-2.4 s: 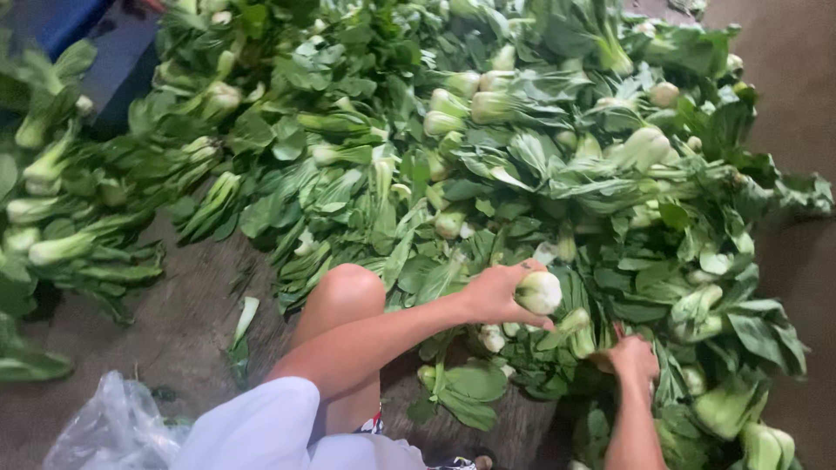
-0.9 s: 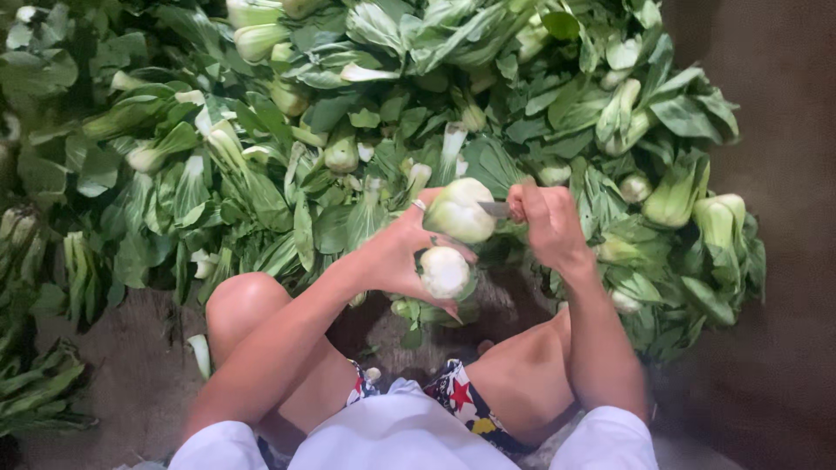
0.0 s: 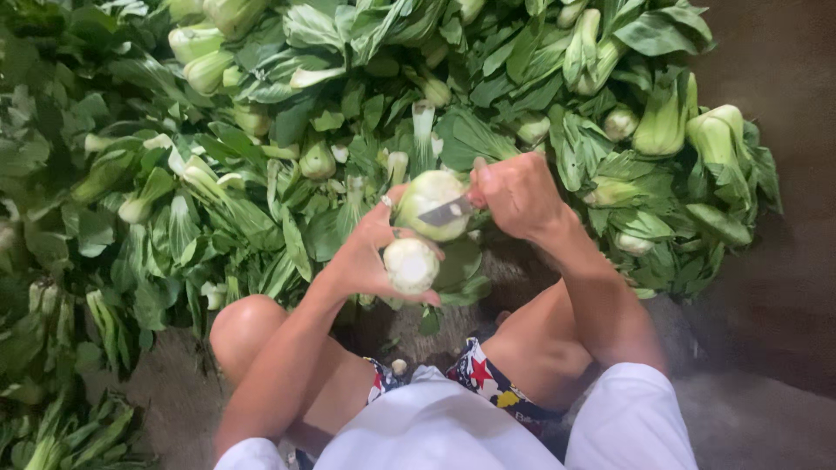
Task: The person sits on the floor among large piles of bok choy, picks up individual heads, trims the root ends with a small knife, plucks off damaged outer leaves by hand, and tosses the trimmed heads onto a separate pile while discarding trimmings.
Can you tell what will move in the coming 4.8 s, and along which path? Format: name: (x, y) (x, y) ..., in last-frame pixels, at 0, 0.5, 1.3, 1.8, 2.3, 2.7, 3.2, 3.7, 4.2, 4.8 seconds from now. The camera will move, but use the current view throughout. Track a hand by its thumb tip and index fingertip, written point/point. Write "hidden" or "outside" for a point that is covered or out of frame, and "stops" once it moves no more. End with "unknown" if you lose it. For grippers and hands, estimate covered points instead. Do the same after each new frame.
small red-handled knife: (455, 209) (455, 213) (453, 212) (445, 217) (444, 216) (465, 150) (469, 118) (560, 44) outside (489, 6)
bok choy head with round white base: (410, 265) (405, 263) (408, 263) (404, 257) (400, 261) (410, 282) (381, 238) (381, 175) (368, 139) (89, 225)
large pale green bok choy head: (434, 204) (425, 201) (427, 202) (412, 192) (415, 199) (435, 221) (426, 187) (499, 112) (404, 118) (128, 190)
left hand: (432, 305)/(436, 258) (428, 298)/(430, 250) (432, 295)/(433, 249) (435, 278)/(423, 226) (429, 289)/(425, 243) (430, 312)/(433, 265) (396, 273)/(420, 210) (406, 177)/(390, 132) (353, 86)/(379, 57) (73, 205)/(106, 182)
right hand: (484, 166)/(479, 192) (482, 174)/(480, 197) (479, 173)/(478, 196) (475, 178)/(474, 200) (475, 176)/(478, 200) (486, 137)/(494, 151) (450, 196)/(437, 147) (518, 104)/(521, 103) (486, 36)/(469, 64) (489, 4)/(465, 31)

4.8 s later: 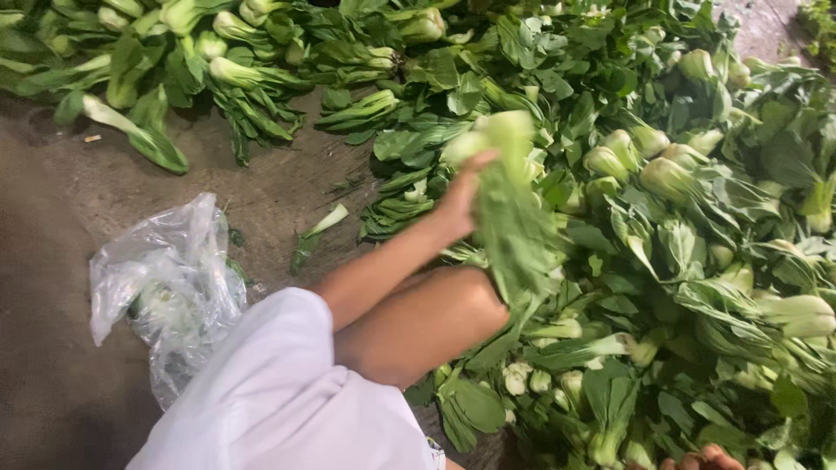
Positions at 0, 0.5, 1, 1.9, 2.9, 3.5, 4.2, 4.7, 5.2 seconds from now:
small red-handled knife: (752, 462) (734, 455) outside outside outside outside (544, 445) outside outside
bok choy head with round white base: (470, 157) (281, 189) hidden hidden hidden hidden hidden hidden hidden
large pale green bok choy head: (512, 189) (331, 209) hidden hidden hidden hidden hidden hidden hidden
small bok choy head: hidden hidden hidden outside (529, 433) (516, 441) (508, 429) (515, 413) outside
left hand: (494, 156)/(501, 158) (289, 151)/(301, 151) (490, 117)/(507, 119) (556, 460)/outside outside/(535, 456) outside/(522, 459) outside/(516, 443) (525, 416)/(540, 404) (542, 444)/(579, 459)
right hand: (744, 452)/(712, 433) (687, 412)/(680, 404) outside outside outside outside (570, 468)/outside (534, 443)/(539, 433) outside

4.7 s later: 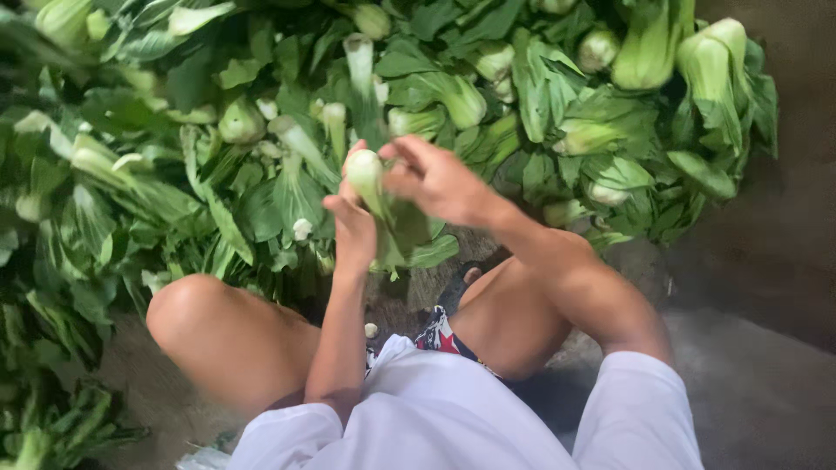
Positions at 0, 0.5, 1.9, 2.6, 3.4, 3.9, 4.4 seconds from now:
small red-handled knife: (514, 112) (660, 64) (387, 181) (412, 96) hidden hidden hidden
small bok choy head: (368, 180) (569, 107) (423, 186) (450, 119) (464, 49) (457, 33) (399, 49)
long-leaved bok choy head: (457, 99) (457, 99) (367, 159) (366, 176) (308, 103) (120, 134) hidden
left hand: (335, 200)/(366, 143) (445, 122)/(467, 80) (408, 194)/(383, 150) (403, 197)/(373, 149) (243, 109)/(273, 97) (42, 207)/(63, 149) (135, 103)/(110, 51)
right hand: (387, 178)/(390, 160) (581, 95)/(593, 63) (414, 198)/(408, 166) (441, 144)/(443, 107) (450, 67)/(450, 34) (439, 51)/(445, 20) (373, 56)/(380, 21)

